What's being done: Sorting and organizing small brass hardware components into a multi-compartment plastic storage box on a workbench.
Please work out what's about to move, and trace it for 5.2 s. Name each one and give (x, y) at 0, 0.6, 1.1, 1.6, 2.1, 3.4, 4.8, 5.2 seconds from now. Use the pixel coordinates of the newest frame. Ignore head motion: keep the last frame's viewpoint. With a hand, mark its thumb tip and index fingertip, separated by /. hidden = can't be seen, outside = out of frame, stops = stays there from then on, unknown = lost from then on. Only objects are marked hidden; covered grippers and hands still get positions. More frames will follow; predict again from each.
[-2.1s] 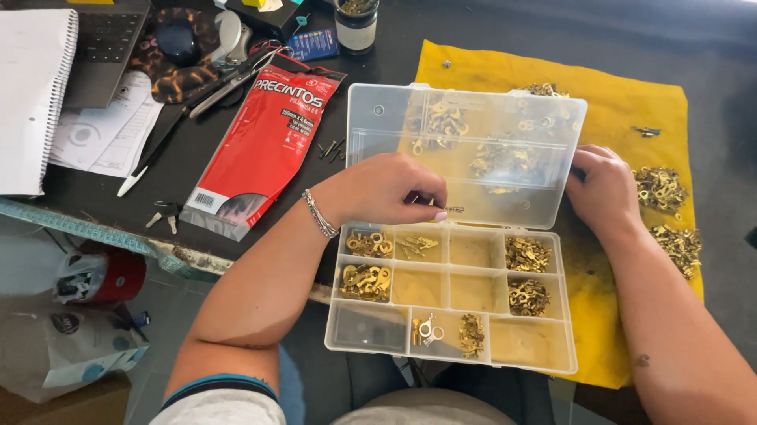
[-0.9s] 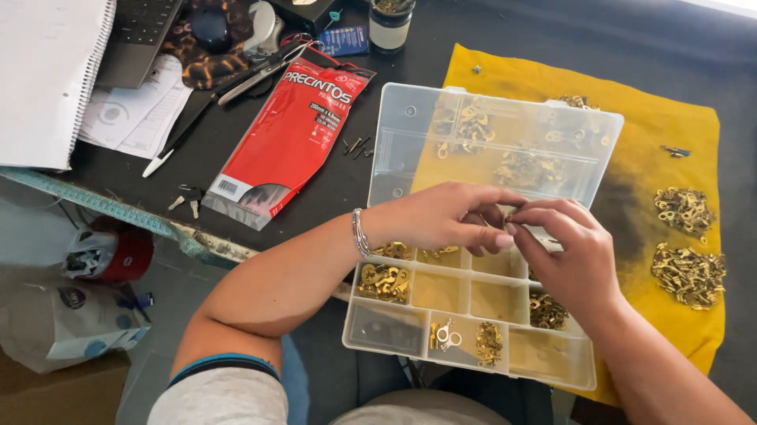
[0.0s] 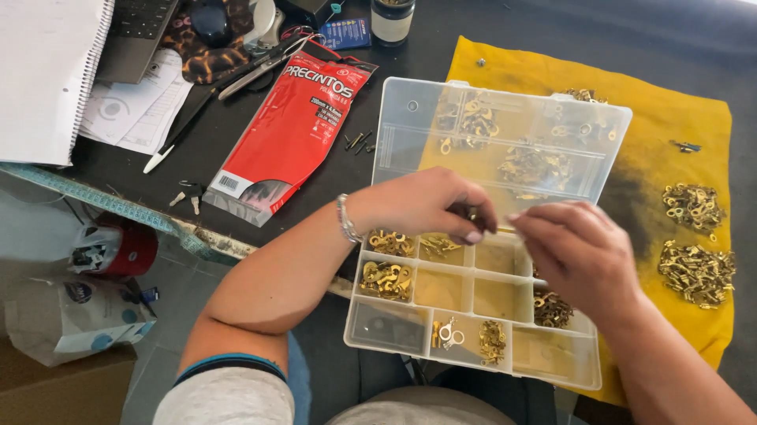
small bunch of brass terminals: (471, 214) (448, 227) (452, 226) (452, 217) (452, 220) (445, 217) (453, 209) (451, 208)
left hand: (476, 240)/(490, 236) (445, 247)/(467, 244) (451, 247)/(472, 239) (454, 249)/(473, 235) (461, 253)/(481, 238) (460, 241)/(444, 234) (467, 228)/(458, 225) (467, 228)/(459, 225)
right hand: (526, 228)/(518, 223) (586, 183)/(589, 166) (579, 177)/(572, 163) (591, 175)/(596, 177) (635, 157)/(638, 148) (561, 191)/(565, 171) (574, 199)/(580, 171) (589, 197)/(582, 183)

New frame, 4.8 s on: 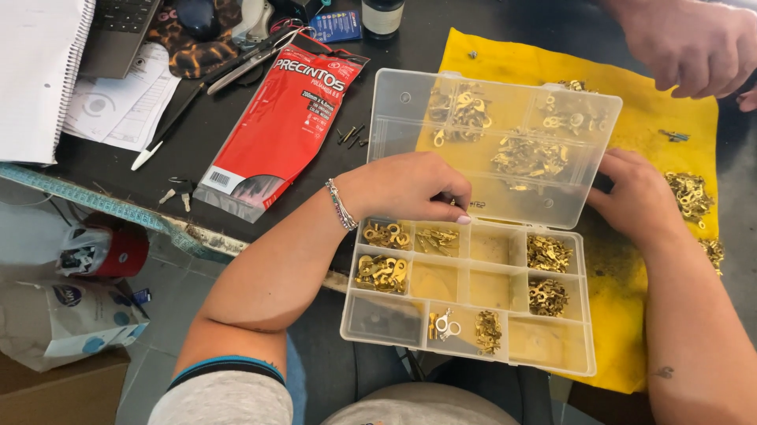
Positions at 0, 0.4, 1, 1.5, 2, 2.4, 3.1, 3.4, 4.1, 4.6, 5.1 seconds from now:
small bunch of brass terminals: (451, 201) (449, 200) (453, 191) (456, 183) (491, 217) (482, 210) (447, 216) (444, 211) (444, 225) (440, 186) (439, 178)
slim brass terminal: hidden hidden (616, 150) (618, 155) (506, 219) (504, 219) (526, 205) (511, 224) (522, 219) hidden hidden
left hand: (465, 220)/(456, 217) (465, 220)/(456, 217) (473, 209)/(468, 208) (483, 204)/(493, 186) (495, 226)/(495, 223) (492, 214)/(484, 218) (456, 232)/(463, 231) (465, 237)/(472, 226) (449, 236)/(445, 233) (471, 196)/(437, 196) (470, 183)/(434, 187)
right hand: (569, 189)/(575, 162) (584, 188)/(577, 173) (636, 154)/(638, 151) (634, 159)/(637, 152) (517, 219)/(517, 214) (520, 218)/(521, 214) (536, 205)/(540, 200) (524, 223)/(527, 217) (522, 221)/(523, 209) (654, 176)/(649, 164) (701, 202)/(695, 193)

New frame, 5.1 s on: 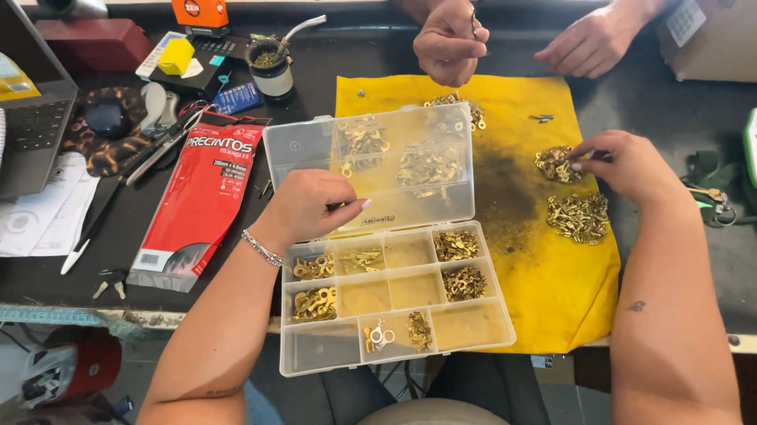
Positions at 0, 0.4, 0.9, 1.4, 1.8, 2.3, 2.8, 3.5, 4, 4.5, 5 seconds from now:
right hand: (575, 167)/(569, 161) (582, 155)/(584, 153) (587, 132)/(588, 131) (571, 135)/(574, 134) (571, 135)/(572, 134) (592, 219)/(582, 205) (593, 208)/(586, 201) (594, 201)/(587, 200) (594, 184)/(587, 178) stops

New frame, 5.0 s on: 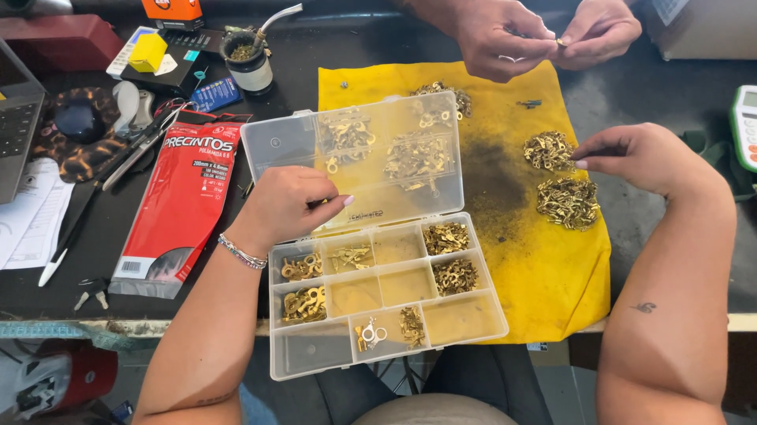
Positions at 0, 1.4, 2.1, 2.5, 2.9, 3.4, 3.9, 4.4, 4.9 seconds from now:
small bunch of brass terminals: (319, 203) (322, 202) (320, 202) (320, 201) (321, 202) (293, 186) (300, 189) stops
left hand: (348, 198)/(326, 210) (347, 198)/(325, 210) (347, 198)/(324, 210) (347, 197)/(322, 211) (348, 198)/(325, 210) (320, 170)/(308, 185) (326, 176)/(304, 192) stops
right hand: (579, 166)/(573, 162) (578, 179)/(571, 175) (564, 120)/(566, 116) (567, 125)/(566, 116) (573, 175)/(579, 168) (572, 153)/(580, 147) (495, 206)/(493, 198) (424, 330)/(436, 321) (443, 319)/(437, 322)

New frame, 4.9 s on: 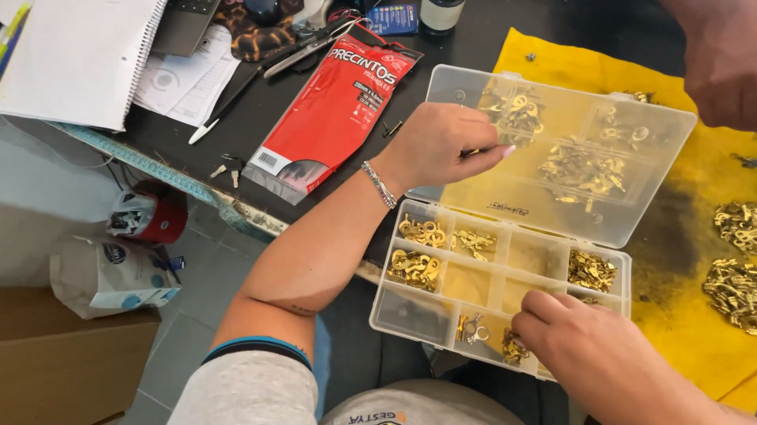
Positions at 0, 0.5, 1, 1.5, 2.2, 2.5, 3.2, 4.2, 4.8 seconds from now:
small brass ring terminal: hidden hidden (511, 345) (649, 277) outside outside outside hidden hidden
right hand: (544, 344)/(535, 343) (537, 348)/(535, 351) (515, 347)/(516, 341) (622, 298)/(603, 300) outside outside outside unknown

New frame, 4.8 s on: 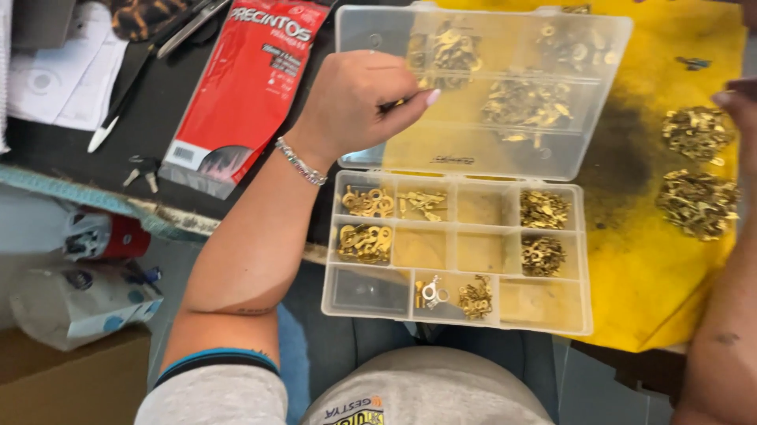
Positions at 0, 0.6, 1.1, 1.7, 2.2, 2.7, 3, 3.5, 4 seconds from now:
small brass ring terminal: hidden (709, 93) (720, 92) (711, 93) (703, 103) (721, 106) (751, 100) hidden hidden
left hand: (434, 89)/(395, 111) (433, 86)/(393, 108) (431, 87)/(396, 107) (429, 86)/(391, 108) (434, 88)/(403, 108) (341, 173)/(334, 197) (354, 173)/(331, 211) (354, 177)/(328, 215) (336, 180)/(325, 200)
right hand: (721, 91)/(727, 87) (704, 92)/(723, 85) (707, 97)/(735, 93) (705, 100)/(730, 93) (701, 108)/(718, 99) (721, 112)/(735, 92) (745, 105)/outside outside (686, 355)/(679, 339)

